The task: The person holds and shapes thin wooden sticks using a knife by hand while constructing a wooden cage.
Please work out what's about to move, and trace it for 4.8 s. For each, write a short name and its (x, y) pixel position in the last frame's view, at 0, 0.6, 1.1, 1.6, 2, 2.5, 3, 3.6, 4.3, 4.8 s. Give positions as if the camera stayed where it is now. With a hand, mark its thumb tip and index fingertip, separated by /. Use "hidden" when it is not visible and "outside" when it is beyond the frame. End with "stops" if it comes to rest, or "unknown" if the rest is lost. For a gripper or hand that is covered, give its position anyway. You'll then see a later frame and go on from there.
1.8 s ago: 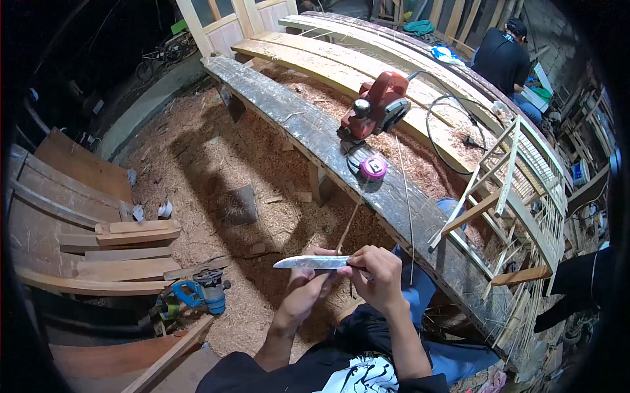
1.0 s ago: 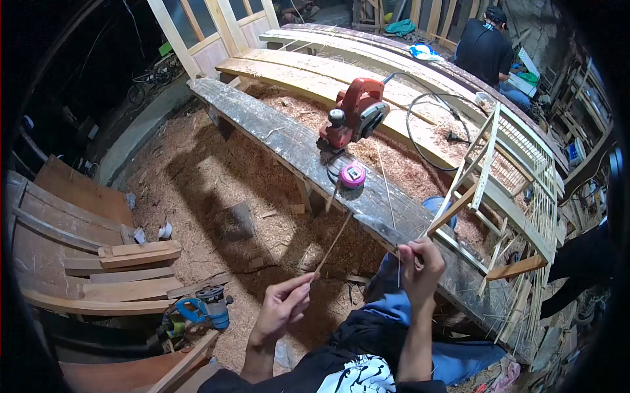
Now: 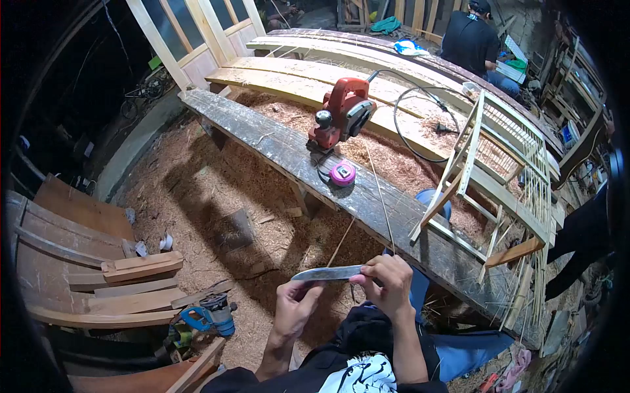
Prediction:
steel knife with dark handle: (342, 272) (351, 265) (350, 273) (350, 275) (371, 273) (353, 274) (389, 259) (352, 276) (395, 261) (372, 273)
thin bamboo stick: (324, 270) (318, 265) (335, 265) (349, 275) (337, 267) (359, 274) (341, 260) (363, 271) (343, 259) (376, 273)
left hand: (321, 284)/(326, 276) (315, 274)/(320, 267) (333, 272)/(338, 257) (347, 285)/(351, 275) (337, 273)/(340, 260) (355, 286)/(361, 274) (338, 265)/(346, 256) (358, 284)/(365, 265) (338, 269)/(345, 252) (371, 285)/(377, 278)
right hand: (355, 273)/(366, 272) (375, 264)/(381, 264) (363, 278)/(378, 276) (365, 277)/(377, 275) (382, 277)/(396, 277) (373, 276)/(380, 275) (397, 269)/(410, 267) (368, 279)/(378, 275) (401, 268)/(414, 267) (382, 280)/(398, 276)

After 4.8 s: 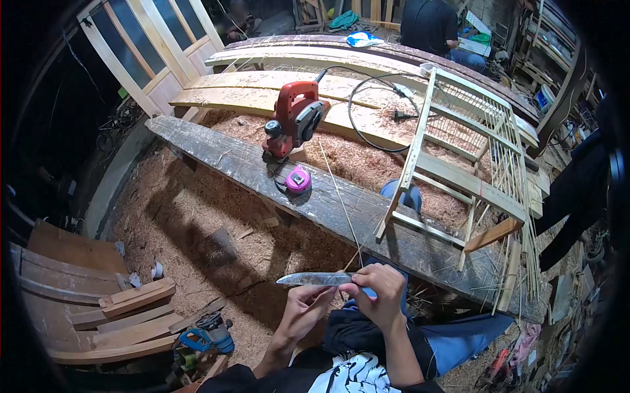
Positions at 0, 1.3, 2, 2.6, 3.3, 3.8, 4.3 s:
steel knife with dark handle: (329, 279) (359, 282) (387, 276) (445, 270) (422, 264) (435, 271) (446, 259)
thin bamboo stick: (337, 278) (359, 285) (391, 280) (385, 259) (399, 268) (418, 265) (435, 269)
left hand: (332, 291)/(339, 282) (359, 289)/(367, 271) (392, 281)/(398, 262) (376, 268)/(383, 254) (399, 274)/(404, 268) (425, 266)/(432, 246) (438, 272)/(438, 272)
right hand: (341, 285)/(357, 279) (367, 288)/(387, 283) (395, 284)/(413, 281) (452, 275)/(462, 278) (428, 270)/(441, 271) (442, 277)/(455, 278) (450, 268)/(466, 273)

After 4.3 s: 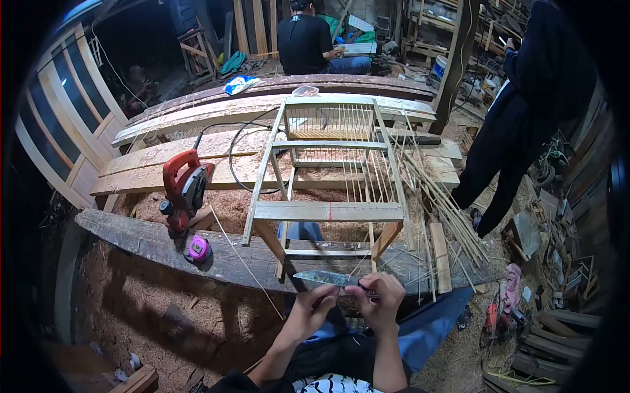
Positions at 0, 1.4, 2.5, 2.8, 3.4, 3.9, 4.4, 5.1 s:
steel knife with dark handle: (339, 280) (344, 280) (314, 290) (324, 292) (336, 291) (346, 285) (355, 281) (345, 286)
thin bamboo stick: (333, 292) (336, 293) (314, 300) (318, 298) (335, 295) (342, 291) (337, 287) (341, 290)
left hand: (335, 294)/(338, 293) (335, 292)/(338, 289) (316, 296)/(322, 300) (321, 293)/(326, 291) (335, 290)/(344, 277) (346, 289)/(350, 277) (339, 287)/(346, 280) (345, 291)/(349, 273)
right hand: (347, 286)/(366, 285) (353, 284)/(370, 283) (326, 295)/(342, 289) (332, 296)/(349, 289) (344, 295)/(361, 291) (353, 289)/(370, 286) (362, 286)/(379, 285) (352, 291)/(370, 286)

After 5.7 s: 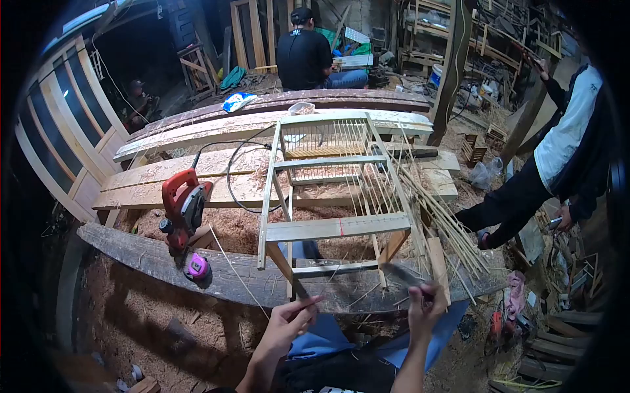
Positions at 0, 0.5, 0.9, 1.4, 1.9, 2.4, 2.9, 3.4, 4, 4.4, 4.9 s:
steel knife with dark handle: (409, 279) (338, 305) (344, 304) (346, 302) (331, 305) (385, 280) (328, 307) (346, 301) (407, 275) (338, 301) (395, 278)
thin bamboo stick: (316, 301) (335, 310) (336, 309) (328, 309) (323, 311) (296, 304) (324, 314) (315, 304) (327, 309) (336, 306) (320, 292)
left hand: (315, 306)/(322, 296) (337, 312)/(341, 295) (338, 311)/(342, 303) (331, 310)/(333, 303) (329, 309)/(331, 295) (295, 307)/(297, 296) (327, 311)/(331, 299) (320, 308)/(324, 295) (323, 315)/(332, 300) (337, 307)/(343, 290) (318, 298)/(322, 283)
right hand: (413, 282)/(424, 289) (342, 311)/(360, 305) (351, 308)/(371, 303) (351, 305)/(371, 302) (339, 309)/(357, 305) (384, 289)/(399, 290) (337, 313)/(357, 307) (352, 308)/(373, 302) (398, 283)/(414, 289) (344, 306)/(362, 301) (395, 284)/(411, 287)

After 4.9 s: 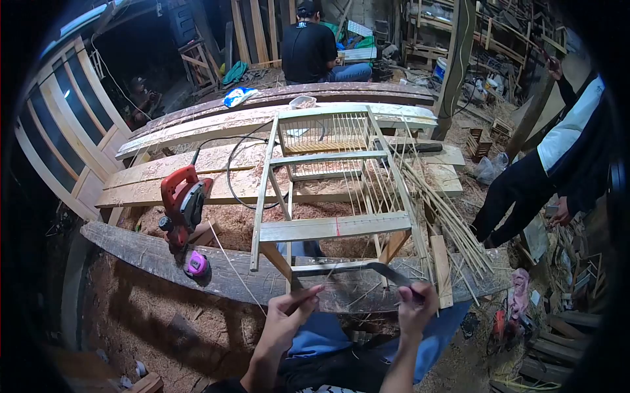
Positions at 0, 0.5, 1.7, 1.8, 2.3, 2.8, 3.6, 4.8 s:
steel knife with dark handle: (396, 278) (347, 302) (422, 272) (413, 275) (361, 275) (362, 288) (354, 285) (376, 297)
thin bamboo stick: (317, 293) (341, 308) (326, 305) (326, 305) (338, 305) (341, 316) (322, 322) (347, 309)
left hand: (315, 299)/(320, 284) (344, 309)/(351, 294) (322, 312)/(331, 297) (322, 310)/(331, 297) (334, 313)/(345, 292) (343, 316)/(350, 308) (342, 313)/(352, 296) (355, 308)/(363, 298)
right hand: (396, 284)/(412, 288) (353, 306)/(371, 302) (422, 279)/(428, 286) (413, 281)/(421, 285) (369, 292)/(369, 276) (365, 297)/(375, 273) (370, 295)/(374, 275) (361, 301)/(369, 286)

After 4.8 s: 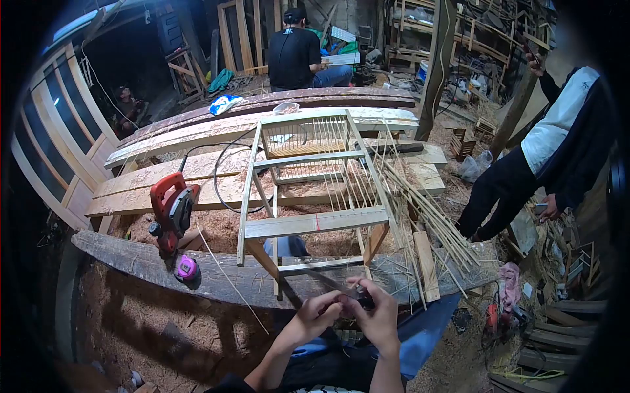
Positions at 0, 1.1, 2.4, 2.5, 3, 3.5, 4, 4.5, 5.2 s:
steel knife with dark handle: (360, 291) (309, 312) (323, 314) (401, 288) (320, 312) (336, 304) (328, 313) (347, 286) (273, 297)
thin bamboo stick: (333, 304) (321, 307) (313, 318) (298, 321) (331, 308) (331, 305) (321, 295) (325, 303) (269, 305)
left hand: (341, 303)/(348, 293) (318, 317)/(323, 298) (300, 329)/(307, 317) (291, 327)/(301, 318) (326, 315)/(331, 306) (329, 307)/(335, 304) (329, 297)/(336, 290) (324, 306)/(328, 301) (268, 307)/(278, 307)
right hand: (345, 295)/(353, 280) (316, 318)/(337, 311) (343, 311)/(363, 309) (396, 292)/(416, 300) (325, 318)/(349, 315) (339, 309)/(360, 309) (334, 320)/(359, 314) (353, 293)/(375, 296) (282, 302)/(304, 297)

